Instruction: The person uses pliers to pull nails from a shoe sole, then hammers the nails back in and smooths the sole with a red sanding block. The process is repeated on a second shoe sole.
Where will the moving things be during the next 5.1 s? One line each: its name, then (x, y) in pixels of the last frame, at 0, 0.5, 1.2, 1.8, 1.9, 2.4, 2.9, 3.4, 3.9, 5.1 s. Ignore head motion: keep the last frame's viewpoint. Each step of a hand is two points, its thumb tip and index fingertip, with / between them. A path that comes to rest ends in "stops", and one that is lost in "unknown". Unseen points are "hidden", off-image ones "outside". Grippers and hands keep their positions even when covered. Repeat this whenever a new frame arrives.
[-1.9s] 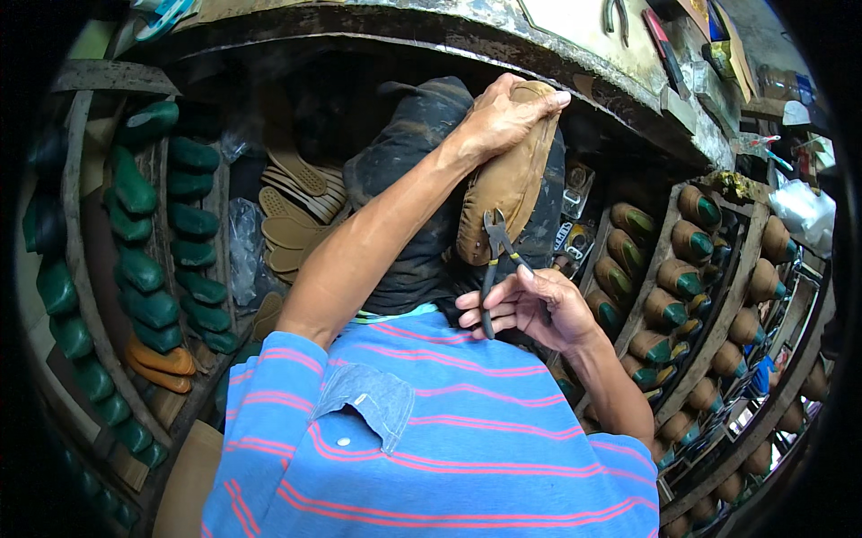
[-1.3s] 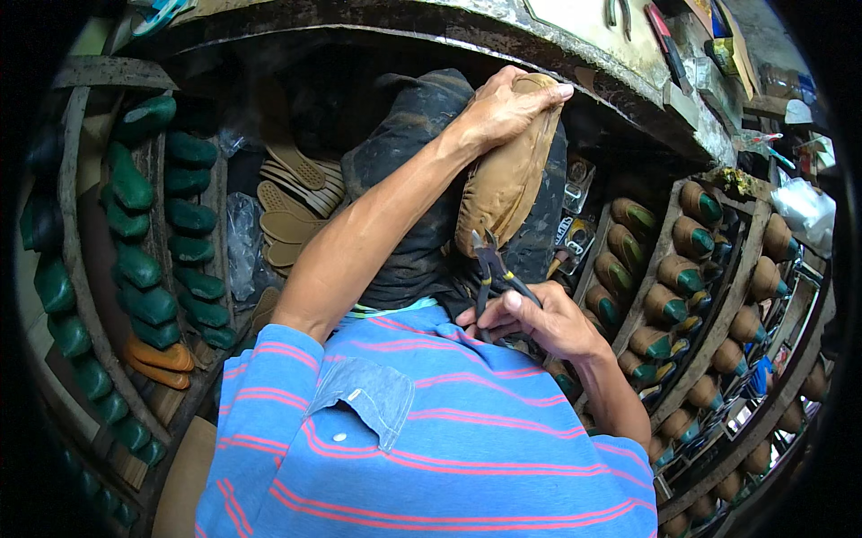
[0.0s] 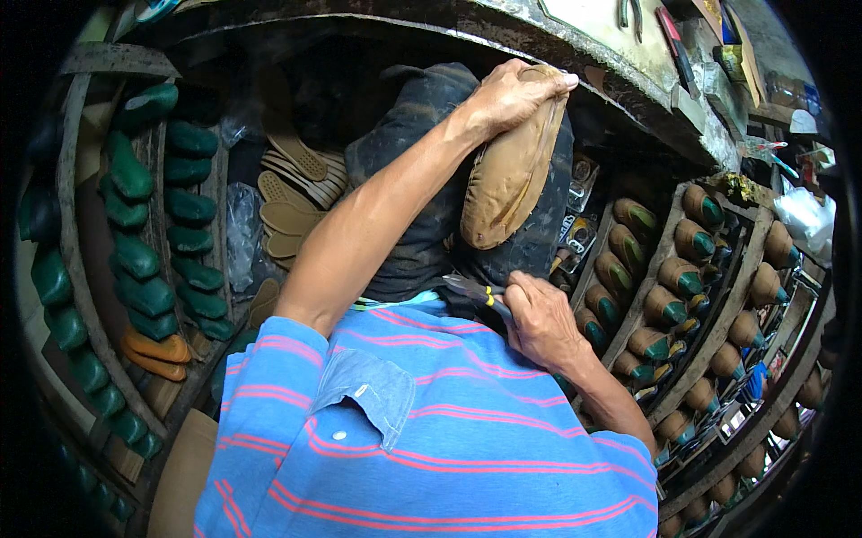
tan leather shoe on green last: (513, 159) (511, 161) (507, 170) (449, 193) (451, 190) (456, 182) (455, 186) (451, 183) (454, 192) (375, 161)
black-handled cutting pliers with yellow bands: (485, 296) (493, 271) (529, 244) (482, 231) (485, 225) (499, 216) (496, 205) (497, 219) (499, 200) (525, 260)
left hand: (574, 87)/(548, 91) (573, 91)/(555, 92) (553, 92)/(554, 99) (456, 152)/(472, 131) (467, 169)/(470, 132) (484, 215)/(478, 131) (473, 211)/(468, 130) (481, 201)/(467, 128) (475, 199)/(463, 132) (378, 206)/(354, 153)
right hand: (495, 305)/(509, 304) (507, 284)/(492, 299) (529, 261)/(513, 281) (491, 248)/(468, 262) (494, 243)/(472, 258) (515, 233)/(500, 257) (492, 226)/(500, 239) (510, 230)/(488, 255) (501, 221)/(516, 231) (531, 283)/(543, 286)

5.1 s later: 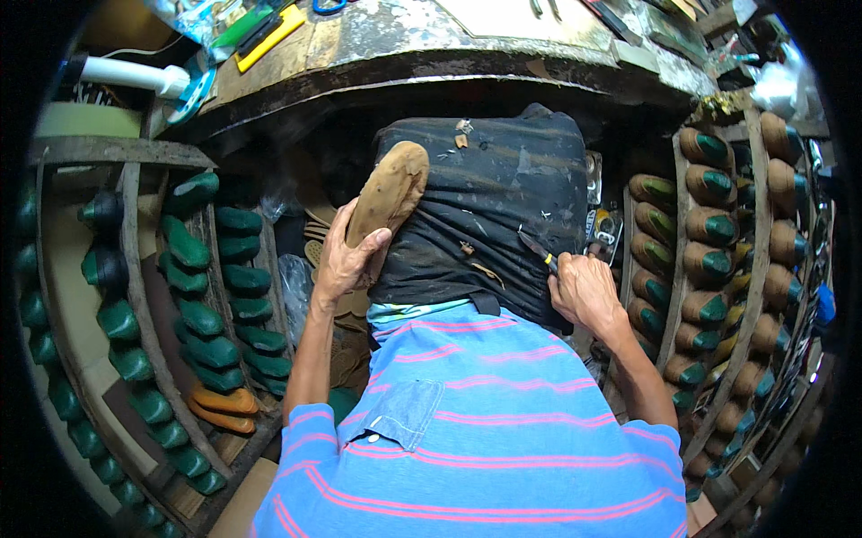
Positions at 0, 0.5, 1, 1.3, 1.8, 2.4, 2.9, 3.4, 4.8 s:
tan leather shoe on green last: (385, 199) (355, 241) (326, 249) (284, 241) (287, 263) (489, 203) stops
black-handled cutting pliers with yellow bands: (544, 254) (500, 294) (494, 291) (497, 278) (558, 252) (558, 257) (513, 278) (504, 271) (500, 247)
left hand: (394, 232)/(369, 198) (344, 236)/(362, 233) (304, 247)/(335, 238) (238, 245)/(291, 207) (266, 268)/(288, 251) (482, 196)/(482, 179) (506, 277)/(469, 175) (472, 219)/(475, 175) (442, 178)/(493, 176)
right hand: (555, 274)/(568, 274) (522, 318)/(534, 310) (519, 315)/(531, 303) (518, 299)/(529, 291) (555, 273)/(561, 291) (542, 269)/(547, 295) (520, 281)/(525, 309) (516, 275)/(515, 300) (510, 253)/(514, 278)

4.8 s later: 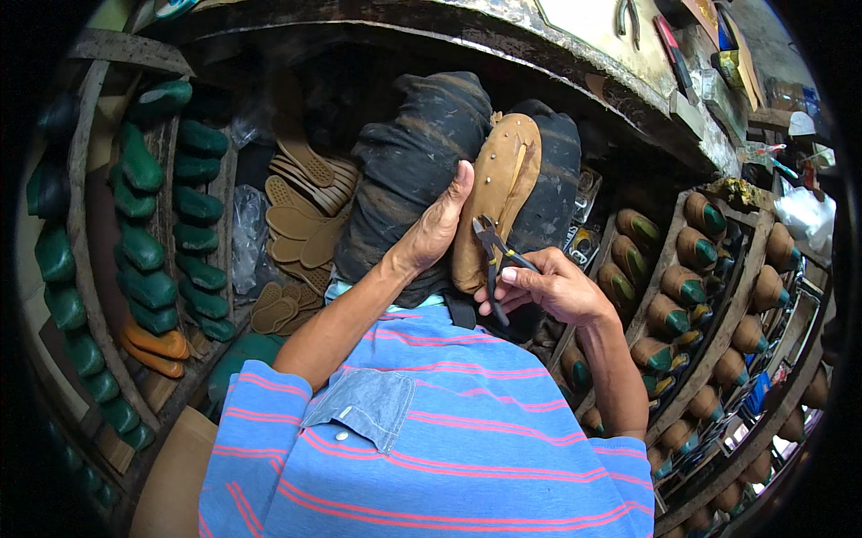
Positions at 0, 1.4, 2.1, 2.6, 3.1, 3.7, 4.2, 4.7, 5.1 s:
tan leather shoe on green last: (497, 199) (492, 205) (494, 204) (499, 208) (497, 214) (501, 222) (490, 227) (497, 230) (498, 230)
black-handled cutting pliers with yellow bands: (496, 256) (504, 260) (496, 259) (505, 251) (535, 236) (501, 255) (520, 259) (514, 267) (514, 272)
left hand: (458, 163)/(506, 174) (499, 253)/(486, 158) (470, 142)/(514, 154) (506, 216)/(516, 154) (502, 178)/(519, 155) (521, 237)/(520, 162) (493, 161)/(535, 164) (520, 260)/(537, 172) (521, 255)/(539, 172)
right hand: (506, 266)/(500, 292) (514, 268)/(519, 299) (519, 248)/(515, 301) (513, 262)/(496, 287) (551, 230)/(556, 287) (517, 266)/(490, 290) (533, 272)/(518, 310) (522, 295)/(492, 299) (526, 286)/(500, 313)

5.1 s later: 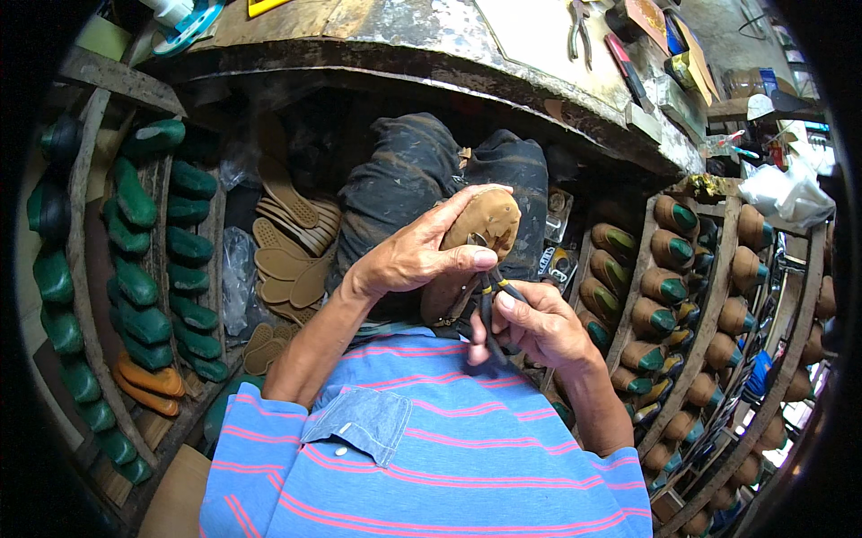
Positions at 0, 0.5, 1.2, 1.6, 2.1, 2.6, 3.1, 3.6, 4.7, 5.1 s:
tan leather shoe on green last: (474, 247) (452, 251) (456, 254) (457, 250) (457, 247) (461, 253) (477, 263) (467, 257) (458, 244) (442, 231)
black-handled cutting pliers with yellow bands: (492, 282) (516, 267) (489, 286) (492, 279) (494, 254) (501, 264) (502, 298) (498, 277) (508, 287) (595, 222)
left hand: (496, 266)/(507, 193) (472, 248)/(490, 184) (489, 269)/(496, 217) (490, 253)/(496, 215) (489, 268)/(493, 207) (495, 280)/(499, 215) (514, 293)/(517, 233) (499, 290)/(506, 214) (485, 205)/(491, 191) (516, 283)/(519, 225)
right hand: (504, 293)/(484, 322) (503, 292)/(503, 295) (502, 292)/(484, 331) (512, 280)/(502, 333) (493, 273)/(511, 279) (498, 279)/(519, 279) (515, 306)/(505, 343) (490, 303)/(504, 313) (520, 312)/(527, 301) (576, 231)/(576, 254)

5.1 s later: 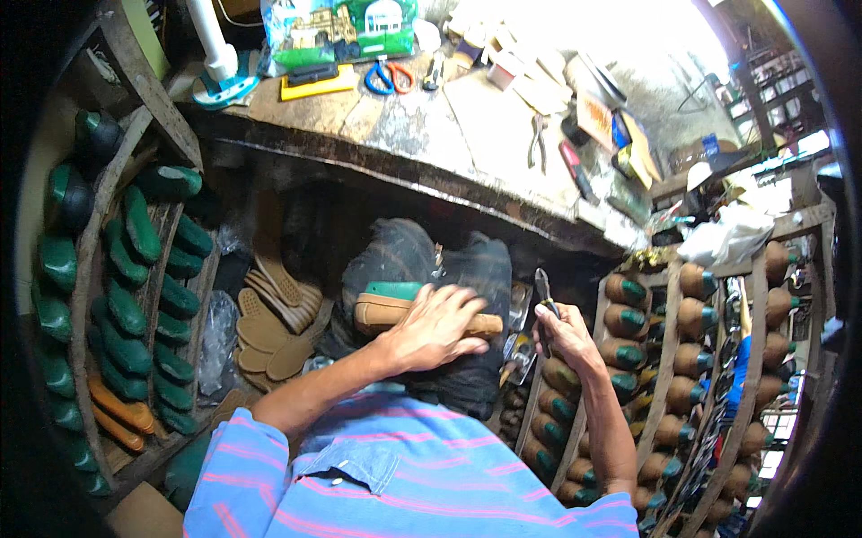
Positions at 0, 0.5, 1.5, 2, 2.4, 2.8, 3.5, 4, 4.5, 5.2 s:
tan leather shoe on green last: (420, 311) (426, 312) (426, 312) (441, 283) (442, 264) (429, 254) (449, 259) (447, 258) (446, 260) (438, 254)
black-handled cutting pliers with yellow bands: (547, 299) (469, 153) (451, 145) stops
cobbler's hammer with wooden handle: hidden (509, 372) (509, 372) (509, 372) (502, 374) (565, 326) (584, 284) (538, 255) (511, 241) (454, 211)
left hand: (483, 350)/(484, 304) (524, 472)/(588, 445) (431, 365)/(446, 304) (432, 315)/(440, 247) (434, 300)/(434, 231) (425, 288)/(420, 226) (446, 289)/(431, 235) (452, 286)/(431, 235) (427, 284)/(428, 231) (414, 270)/(404, 225)
right hand: (532, 309)/(533, 329) (461, 161)/(473, 160) (510, 187)/(510, 181) (527, 348)/(530, 350) (489, 373)/(488, 377) (547, 343)/(526, 352) (547, 310)/(508, 318) (520, 289)/(507, 310) (507, 271)/(507, 294) (504, 269)/(486, 286)

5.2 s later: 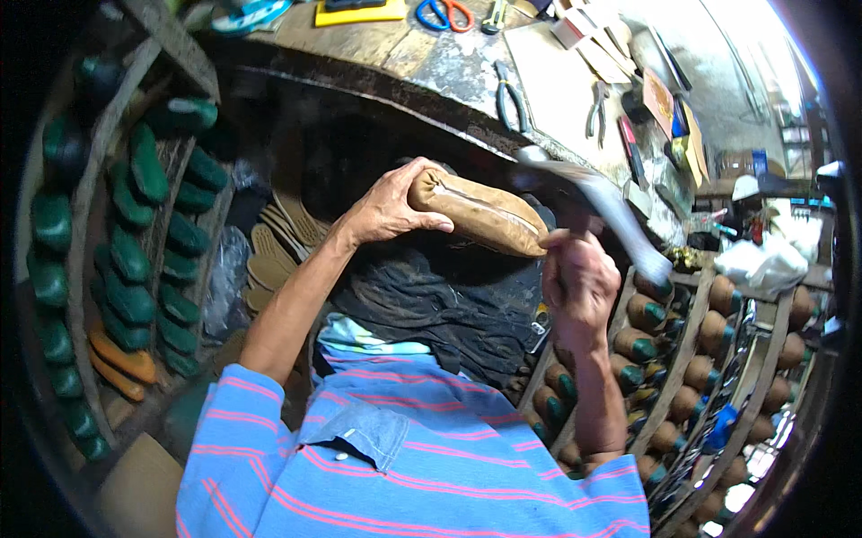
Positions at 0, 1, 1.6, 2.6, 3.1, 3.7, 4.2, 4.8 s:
tan leather shoe on green last: (478, 213) (455, 228) (485, 237) (476, 233) (482, 228) (475, 227) (469, 241) (476, 260)
cobbler's hammer with wooden handle: (579, 215) (495, 220) (453, 257) (575, 247) (689, 252) (599, 250) (509, 203) (541, 308)
left hand: (452, 229)/(446, 177) (441, 254)/(428, 197) (429, 257)/(432, 212) (426, 247)/(422, 191) (433, 245)/(428, 190) (442, 248)/(430, 192) (433, 266)/(428, 213) (427, 281)/(428, 224)
right hand: (559, 251)/(532, 262) (481, 243)/(471, 254) (460, 289)/(466, 277) (575, 259)/(550, 290) (660, 288)/(615, 279) (579, 272)/(531, 259) (514, 234)/(505, 257) (527, 314)/(530, 319)

